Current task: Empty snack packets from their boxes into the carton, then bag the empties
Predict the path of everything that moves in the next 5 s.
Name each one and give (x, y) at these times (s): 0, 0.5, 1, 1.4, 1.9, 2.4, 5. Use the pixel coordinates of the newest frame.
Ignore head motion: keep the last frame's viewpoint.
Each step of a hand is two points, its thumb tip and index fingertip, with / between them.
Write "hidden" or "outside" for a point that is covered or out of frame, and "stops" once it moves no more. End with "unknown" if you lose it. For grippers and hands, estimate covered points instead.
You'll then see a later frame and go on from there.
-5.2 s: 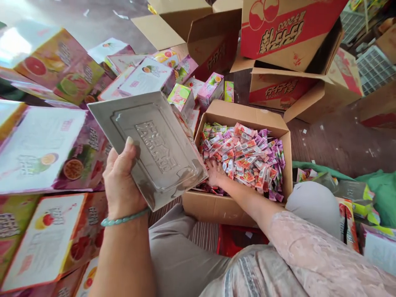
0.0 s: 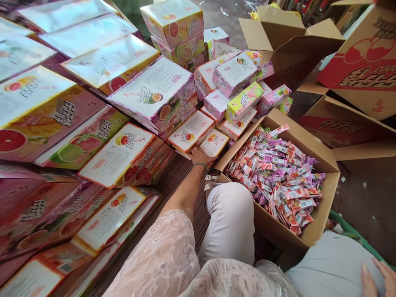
pink and yellow grapefruit snack box: (213, 144) (209, 154) (242, 170) (309, 203) (287, 206) (281, 205) (310, 152)
left hand: (216, 155)/(198, 149) (207, 171)/(195, 154) unknown

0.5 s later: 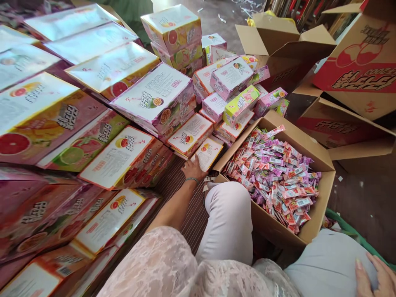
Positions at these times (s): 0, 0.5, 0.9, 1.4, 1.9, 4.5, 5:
pink and yellow grapefruit snack box: (207, 154) (240, 169) (304, 199) (284, 204) (278, 203) (305, 151) (296, 152)
right hand: (355, 261)/(374, 249) (353, 261)/(365, 251) (297, 227)/(299, 214) (263, 211)/(260, 208) (265, 207)/(260, 208) (310, 167)/(312, 170) (320, 169)/(322, 172)

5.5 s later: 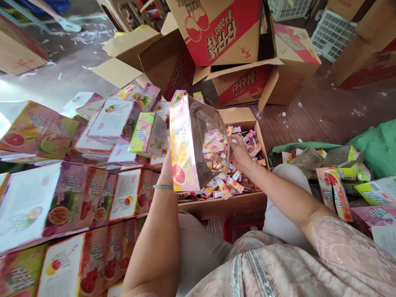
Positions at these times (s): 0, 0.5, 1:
pink and yellow grapefruit snack box: (197, 144) (156, 163) (120, 171)
right hand: (224, 136)/(230, 137) (210, 151)/(219, 135) (201, 179)/(196, 171)

